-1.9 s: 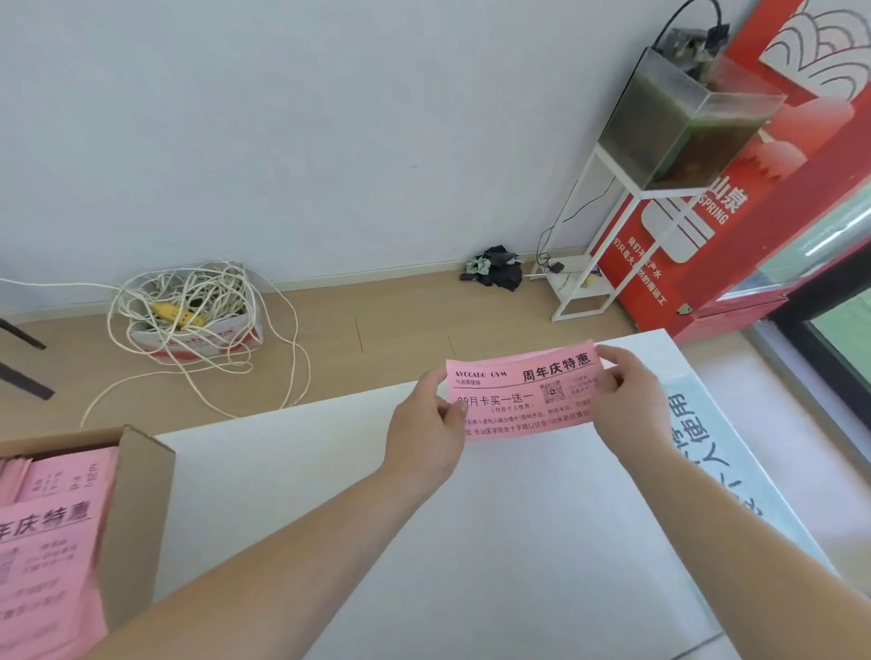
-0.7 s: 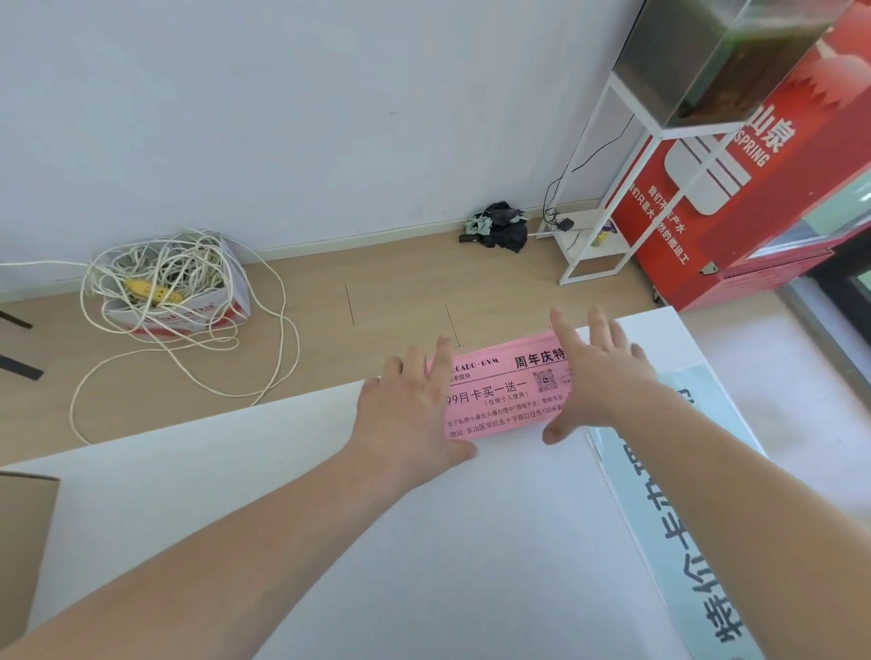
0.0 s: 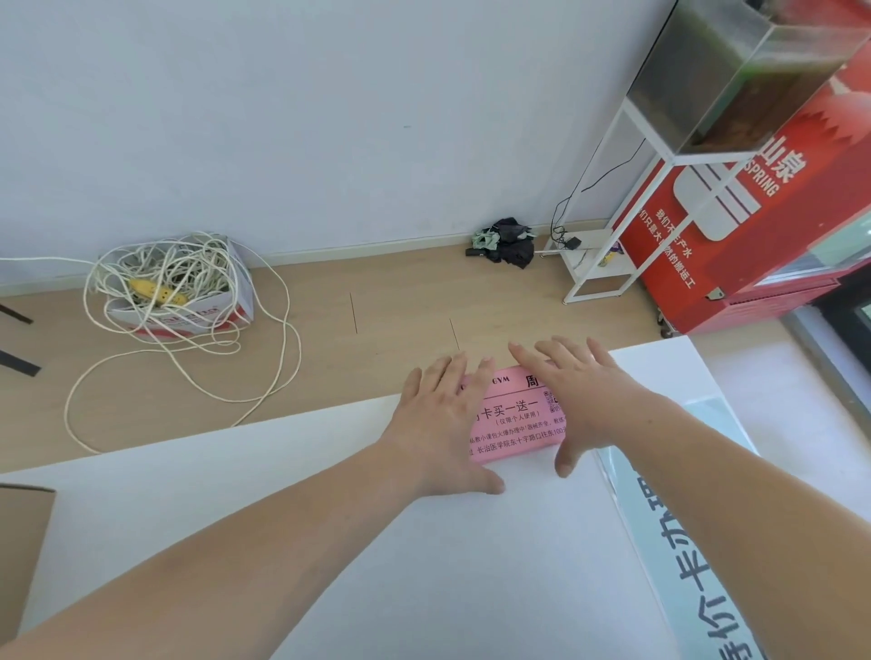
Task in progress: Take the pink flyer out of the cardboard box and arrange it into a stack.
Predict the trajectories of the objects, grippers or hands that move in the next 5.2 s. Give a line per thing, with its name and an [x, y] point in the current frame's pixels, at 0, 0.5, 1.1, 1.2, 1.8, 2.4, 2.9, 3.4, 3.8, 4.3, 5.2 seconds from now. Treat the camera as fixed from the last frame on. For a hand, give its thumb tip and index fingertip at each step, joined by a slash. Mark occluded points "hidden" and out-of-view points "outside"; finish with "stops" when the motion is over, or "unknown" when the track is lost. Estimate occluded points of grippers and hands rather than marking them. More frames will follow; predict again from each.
bunch of pink flyers: [514, 411] [542, 371] stops
bunch of pink flyers: outside outside outside outside outside outside outside outside [202, 646] [266, 657] outside
left hand: [506, 480]/[490, 352] [210, 545]/[218, 450] outside outside outside outside outside unknown
right hand: [556, 473]/[517, 337] [249, 456]/[276, 403] outside outside outside outside outside outside outside outside outside

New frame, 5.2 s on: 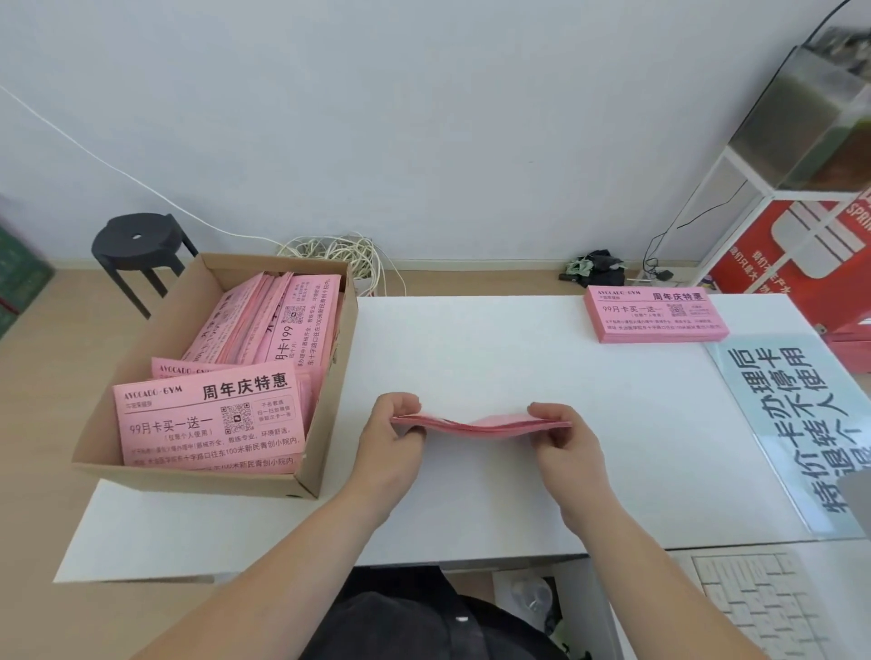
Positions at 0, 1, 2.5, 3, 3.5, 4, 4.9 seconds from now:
bunch of pink flyers: [480, 426] [474, 433] [473, 432] [481, 434] [483, 435] [492, 418] [580, 313]
left hand: [415, 429]/[421, 404] [407, 439]/[424, 406] [440, 424]/[427, 421] [457, 434]/[441, 410] [421, 428]/[443, 411] [427, 421]/[431, 411] [504, 299]/[526, 285]
right hand: [542, 438]/[529, 412] [486, 441]/[491, 414] [493, 429]/[487, 433] [494, 431]/[488, 420] [527, 440]/[534, 393] [567, 426]/[559, 412] [657, 307]/[658, 298]

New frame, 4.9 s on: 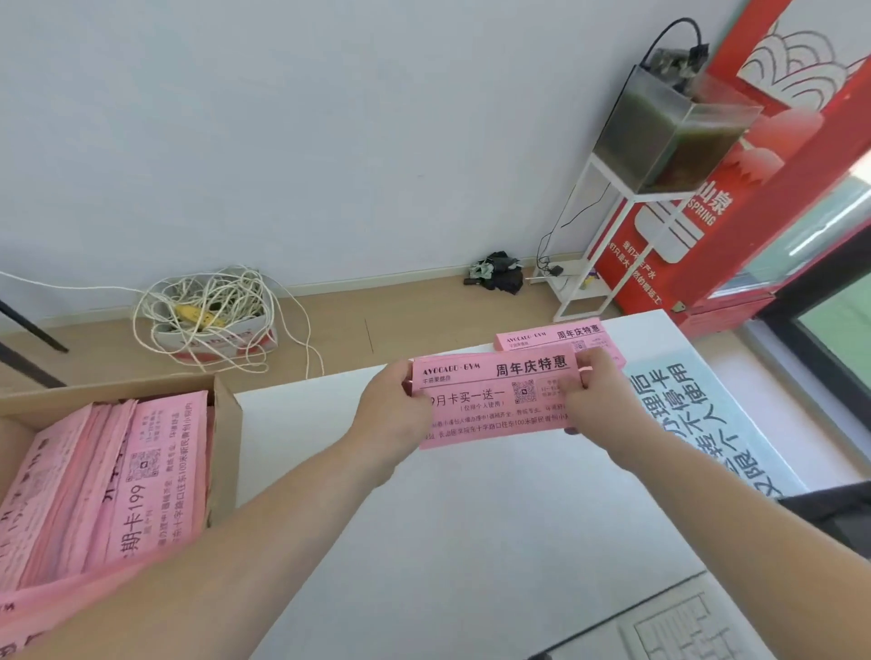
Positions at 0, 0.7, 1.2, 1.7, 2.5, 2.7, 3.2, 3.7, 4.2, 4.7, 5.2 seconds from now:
bunch of pink flyers: [495, 395] [554, 355] [554, 355] [546, 362] [552, 351] stops
thick bunch of pink flyers: [34, 623] [34, 623] [34, 623] [34, 623] [34, 623] [34, 623] [34, 623] [34, 623] outside outside outside
left hand: [413, 394]/[435, 372] [512, 347]/[498, 334] [534, 379]/[520, 341] [542, 396]/[529, 317] [493, 388]/[463, 323] [407, 400]/[386, 343] outside outside outside outside outside
right hand: [569, 376]/[567, 365] [607, 338]/[604, 319] [581, 379]/[584, 317] [570, 392]/[542, 306] [511, 367]/[494, 308] [398, 368]/[394, 327] [97, 482]/[92, 466] [23, 483]/[45, 452] [22, 604]/[48, 610] outside/[65, 605] outside

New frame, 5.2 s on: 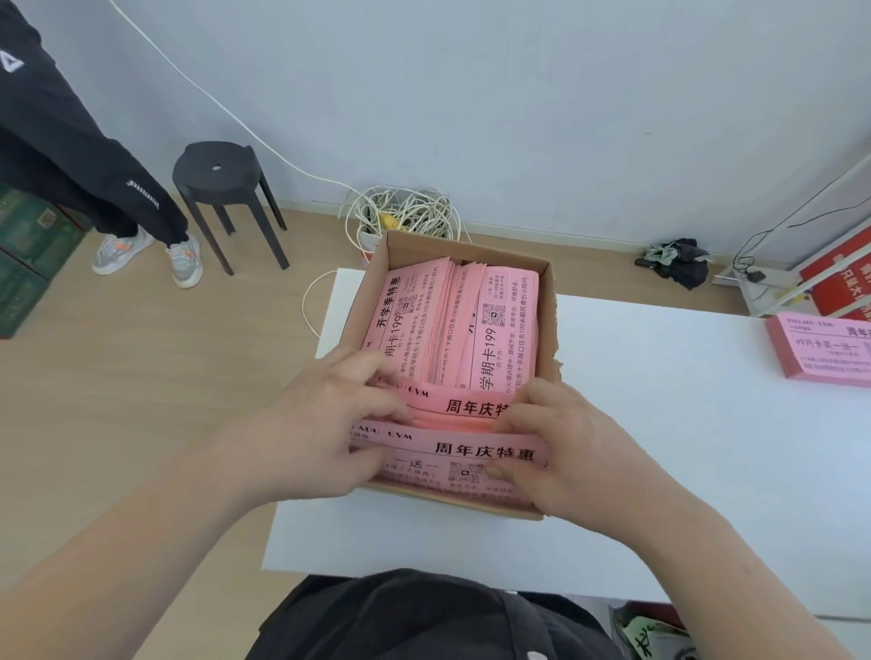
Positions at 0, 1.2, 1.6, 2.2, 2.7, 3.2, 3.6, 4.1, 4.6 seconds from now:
thick bunch of pink flyers: [442, 460] [728, 445] [728, 492] [730, 470] [727, 460] [732, 460] [727, 452] [744, 470] [743, 460]
left hand: [387, 456]/[414, 426] [698, 418]/[715, 369] [634, 427]/[643, 393] [632, 473]/[670, 435] [641, 453]/[676, 425] [729, 527]/[766, 510] [641, 452]/[652, 427] [743, 520]/[760, 468] [643, 430]/[668, 411]
right hand: [490, 473]/[493, 444] [780, 415]/[770, 367] [769, 488]/[762, 456] [755, 489]/[742, 457] [751, 484]/[752, 443] [773, 444]/[723, 450] [739, 466]/[723, 449] [801, 438]/[736, 452] [770, 467]/[743, 452]

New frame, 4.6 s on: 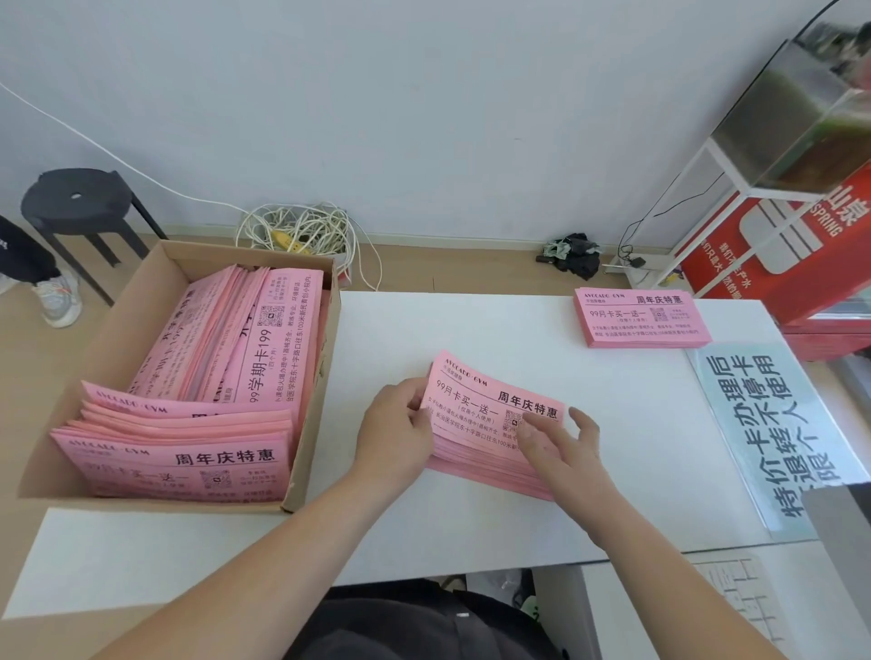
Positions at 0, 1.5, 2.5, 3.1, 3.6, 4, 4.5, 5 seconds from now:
thick bunch of pink flyers: [490, 425] [486, 436] [491, 438] [497, 435] [498, 434] [499, 436] [518, 410] [518, 418]
left hand: [421, 410]/[443, 389] [455, 479]/[474, 439] [417, 441]/[424, 414] [443, 426]/[469, 426] [435, 396]/[452, 407] [437, 422]/[443, 406] [443, 386]/[445, 378] [448, 419]/[451, 405]
right hand: [518, 428]/[514, 419] [496, 425]/[485, 461] [478, 440]/[492, 456] [472, 432]/[510, 383] [530, 447]/[535, 394] [533, 464]/[525, 409] [582, 448]/[577, 429] [584, 438]/[580, 412]

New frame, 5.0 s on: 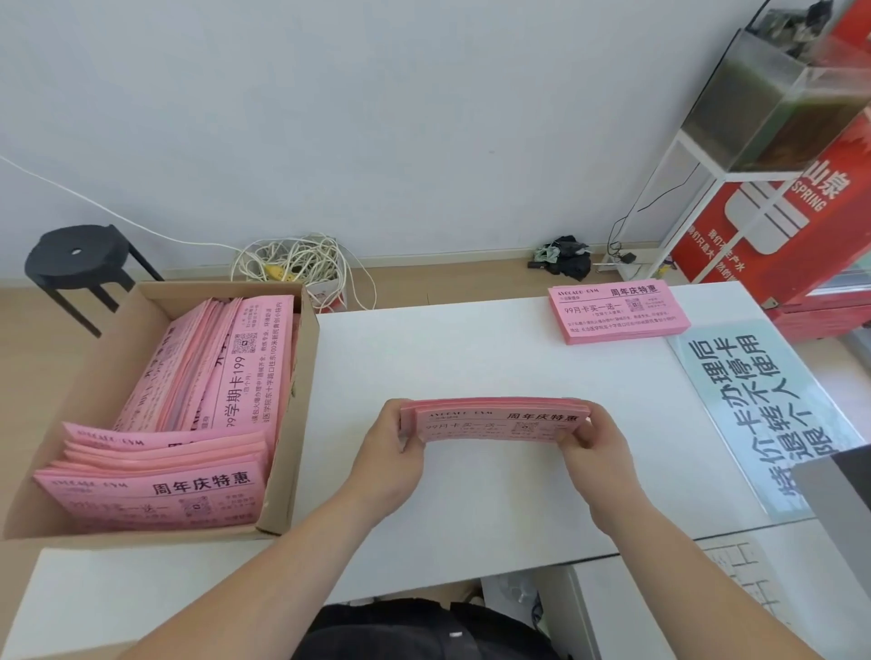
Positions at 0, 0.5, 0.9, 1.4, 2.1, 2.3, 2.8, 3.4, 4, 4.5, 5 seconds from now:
thick bunch of pink flyers: [494, 419] [492, 402] [484, 413] [480, 406] [494, 385] [521, 360] [616, 290] [618, 294] [615, 300] [608, 303] [607, 304]
left hand: [424, 426]/[426, 412] [424, 417]/[429, 395] [417, 417]/[417, 386] [413, 376]/[425, 387] [416, 394]/[432, 367] [444, 353]/[457, 334] [556, 298]/[557, 284] [599, 322]/[569, 273] [588, 325]/[576, 274] [593, 335]/[587, 259] [593, 334]/[589, 260]
right hand: [563, 432]/[555, 407] [556, 422]/[558, 405] [538, 421]/[550, 386] [541, 387]/[538, 389] [544, 403]/[549, 386] [570, 374]/[576, 355] [678, 280]/[664, 264] [627, 304]/[661, 268] [634, 332]/[649, 276] [626, 336]/[604, 260] [624, 335]/[602, 271]

